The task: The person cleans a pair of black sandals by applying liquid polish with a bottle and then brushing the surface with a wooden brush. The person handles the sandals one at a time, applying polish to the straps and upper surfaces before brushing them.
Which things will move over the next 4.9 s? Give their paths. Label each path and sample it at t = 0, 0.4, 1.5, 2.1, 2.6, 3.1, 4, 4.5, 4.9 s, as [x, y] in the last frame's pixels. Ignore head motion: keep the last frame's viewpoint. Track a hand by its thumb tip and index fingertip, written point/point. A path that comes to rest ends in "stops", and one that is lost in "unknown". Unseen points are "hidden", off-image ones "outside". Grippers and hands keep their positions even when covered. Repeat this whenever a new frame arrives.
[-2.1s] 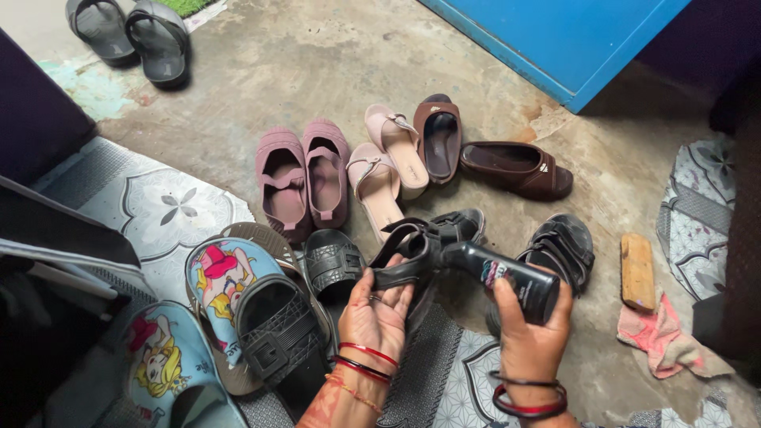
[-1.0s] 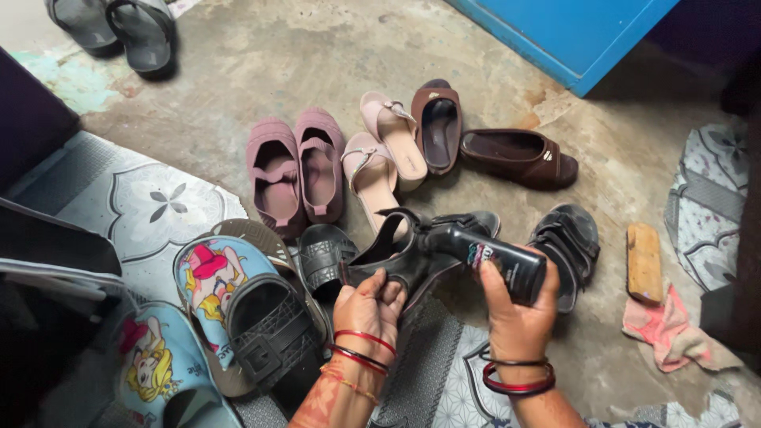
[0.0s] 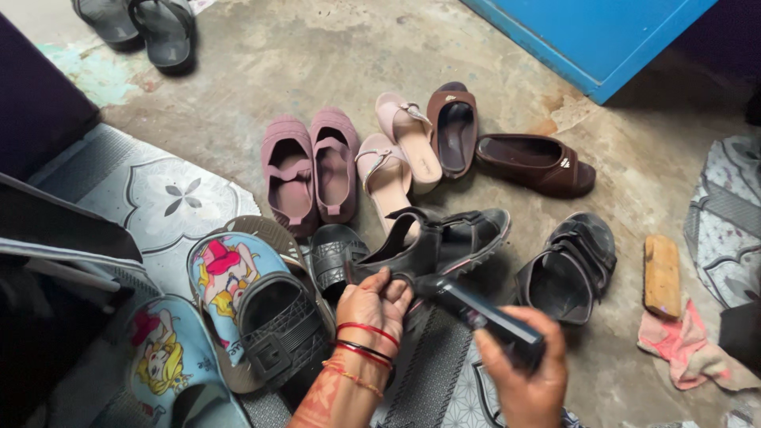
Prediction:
black strapped sandal: [428, 250] [426, 256] [422, 258] [439, 251] [443, 251] [456, 283] [478, 275] [564, 304] [647, 388]
black shoe polish bottle: [487, 320] [484, 317] [498, 269] [476, 310] [458, 311] [577, 278] [606, 308] outside hidden
left hand: [384, 270]/[372, 273] [384, 273]/[380, 275] [388, 277]/[382, 277] [374, 266]/[395, 260] [342, 268]/[398, 258] [423, 280]/[406, 269] [432, 223]/[487, 238] [485, 229]/[572, 247] [567, 306]/[675, 313]
right hand: [482, 323]/[512, 301] [470, 341]/[501, 315] [492, 283]/[523, 265] [464, 318]/[495, 294] [446, 331]/[475, 302] [581, 285]/[604, 271] [592, 319]/[628, 291] outside unknown

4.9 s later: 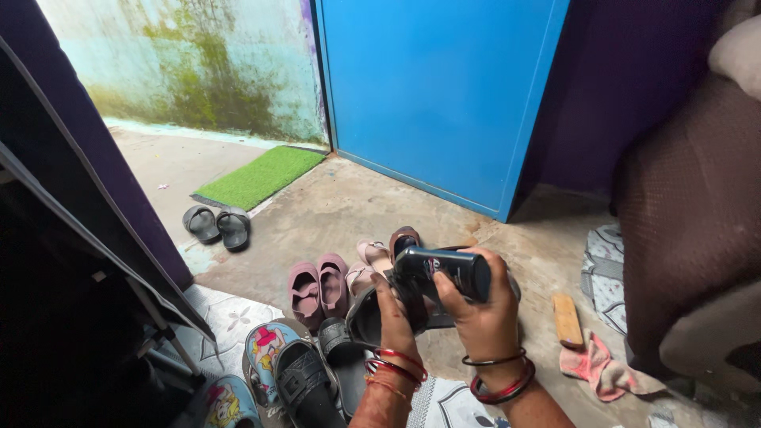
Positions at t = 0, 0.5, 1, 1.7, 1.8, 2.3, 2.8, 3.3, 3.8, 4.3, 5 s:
black strapped sandal: [414, 304] [407, 313] [412, 317] [417, 304] [417, 298] [418, 310] [420, 312] [412, 304] [408, 318] [431, 337] [438, 329]
black shoe polish bottle: [445, 271] [486, 290] [471, 297] [511, 284] [492, 296] [521, 290] [516, 292] [498, 277] [524, 296] [573, 347] [558, 363]
left hand: [377, 279]/[418, 282] [362, 291]/[417, 311] [369, 296]/[413, 325] [391, 288]/[390, 284] [382, 285]/[389, 293] [363, 294]/[382, 295] [363, 298]/[381, 296] [360, 292]/[380, 296] [355, 304]/[377, 307] [382, 326]/[408, 331] [400, 323]/[423, 325]
right hand: [442, 284]/[463, 260] [475, 304]/[502, 282] [470, 300]/[489, 279] [501, 294]/[525, 279] [488, 308]/[512, 287] [518, 304]/[548, 289] [500, 305]/[534, 285] [488, 295]/[521, 274] [550, 303]/[540, 299] [605, 373]/[586, 359] [580, 344]/[594, 341]

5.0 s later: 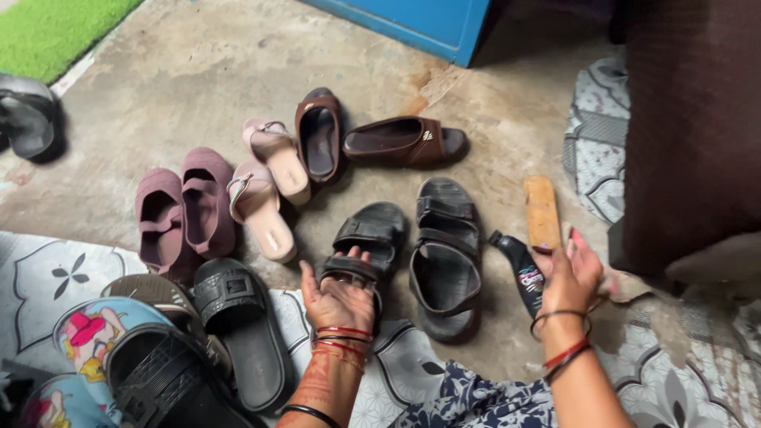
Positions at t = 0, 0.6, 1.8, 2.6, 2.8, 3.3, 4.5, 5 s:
black strapped sandal: [363, 259] [354, 264] [330, 265] [316, 251] [314, 257] [337, 264] [332, 252] [335, 249]
wooden shoe brush: [542, 214] [552, 195] [310, 251] [335, 298] [351, 275] [381, 281] [345, 306] [356, 299]
left hand: [300, 266]/[341, 253] [290, 284]/[346, 266] [271, 270]/[331, 246] [259, 267]/[307, 251] [283, 264]/[337, 254] [356, 274]/[353, 276] [317, 273]/[339, 269] [319, 270]/[332, 287]
right hand: [554, 250]/[571, 239] [543, 199]/[551, 183] [315, 285]/[308, 251] [335, 325]/[344, 291] [348, 289]/[356, 264] [381, 295]/[387, 270] [343, 338]/[344, 298] [355, 332]/[359, 294]

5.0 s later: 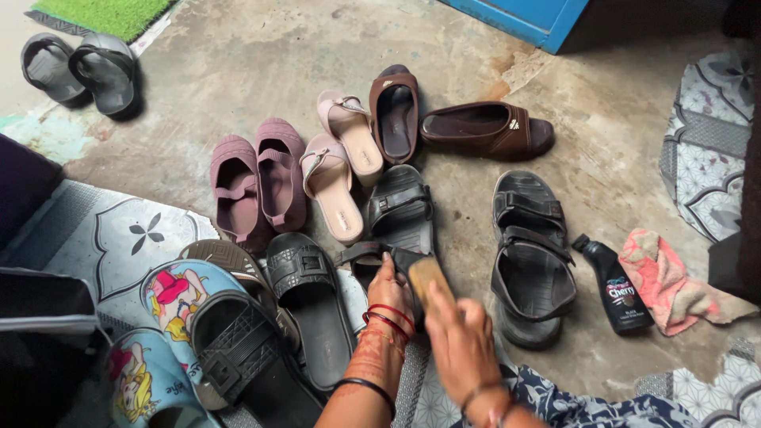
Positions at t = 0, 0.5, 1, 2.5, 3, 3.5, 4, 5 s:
black strapped sandal: [402, 235] [403, 234] [404, 228] [402, 240] [407, 238] [497, 297] [336, 348] [328, 296]
wooden shoe brush: [432, 289] [428, 269] [419, 255] [436, 253] [558, 285] outside outside outside
left hand: [384, 255]/[396, 274] [386, 257]/[401, 274] [386, 257]/[399, 272] [387, 255]/[401, 271] [432, 247]/[439, 251] [354, 290]/[459, 255] outside/[218, 232] [140, 314]/[190, 203]
right hand: [430, 322]/[437, 284] [424, 297]/[426, 264] [416, 283]/[416, 252] [437, 274]/[441, 245] [573, 295]/[560, 259] outside outside outside

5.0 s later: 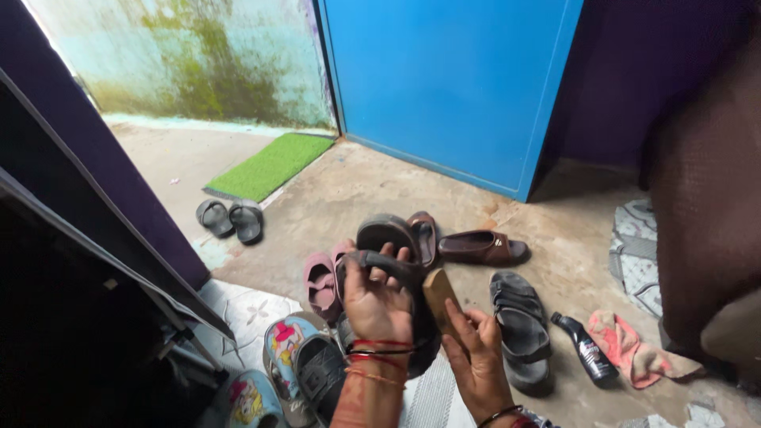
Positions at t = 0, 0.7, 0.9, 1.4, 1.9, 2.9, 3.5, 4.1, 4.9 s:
black strapped sandal: [398, 271] [409, 258] [412, 261] [361, 329] [348, 331] [424, 342] [420, 329] [420, 349] [425, 353]
wooden shoe brush: [444, 304] [476, 303] [478, 315] [465, 283] [439, 279] [473, 312] [473, 306] [436, 321] [410, 311]
left hand: [346, 264]/[353, 241] [340, 248]/[346, 228] [342, 251]/[351, 232] [387, 285]/[413, 275] [359, 283]/[402, 284] [402, 302]/[417, 310] [431, 323]/[413, 322] [447, 371]/[437, 346] [452, 374]/[438, 348]
right hand: [440, 335]/[445, 296] [492, 306]/[485, 291] [500, 317]/[475, 307] [478, 282]/[472, 267] [447, 301]/[448, 269] [477, 317]/[478, 299] [477, 312]/[478, 293] [442, 341]/[432, 321] [419, 325]/[405, 310]

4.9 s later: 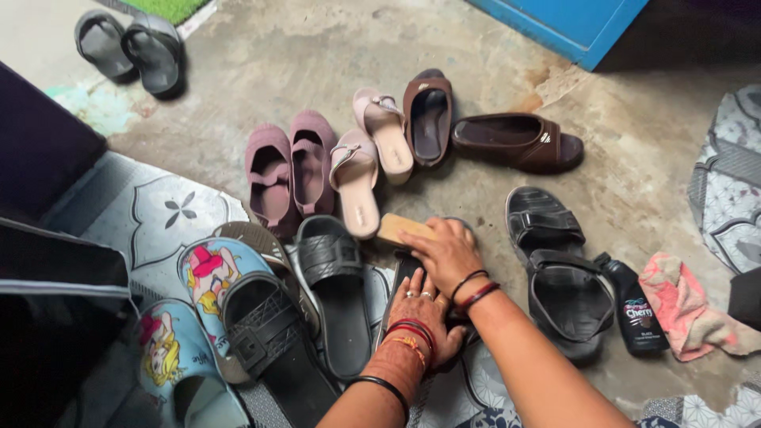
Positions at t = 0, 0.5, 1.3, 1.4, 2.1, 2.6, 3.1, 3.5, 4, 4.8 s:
black strapped sandal: [426, 291] [433, 292] [437, 292] [442, 294] [440, 292] [441, 290] [441, 290] [438, 292] [440, 290] [448, 292]
wooden shoe brush: [411, 233] [432, 244] [454, 230] [470, 249] [467, 239] [458, 237] [462, 227] [458, 227] [447, 215] [517, 209]
left hand: [460, 328]/[444, 284] [453, 332]/[448, 286] [452, 333]/[451, 280] [452, 333]/[451, 280] [457, 333]/[453, 276] [456, 334]/[454, 275] [453, 332]/[454, 274] [453, 332]/[455, 275] [454, 331]/[456, 275] [460, 286]/[445, 260]
right hand: [421, 253]/[403, 232] [436, 269]/[423, 245] [455, 253]/[446, 227] [472, 278]/[461, 251] [466, 261]/[456, 239] [464, 261]/[445, 241] [478, 249]/[465, 250] [469, 249]/[464, 212] [457, 233]/[455, 205] [531, 202]/[523, 191]

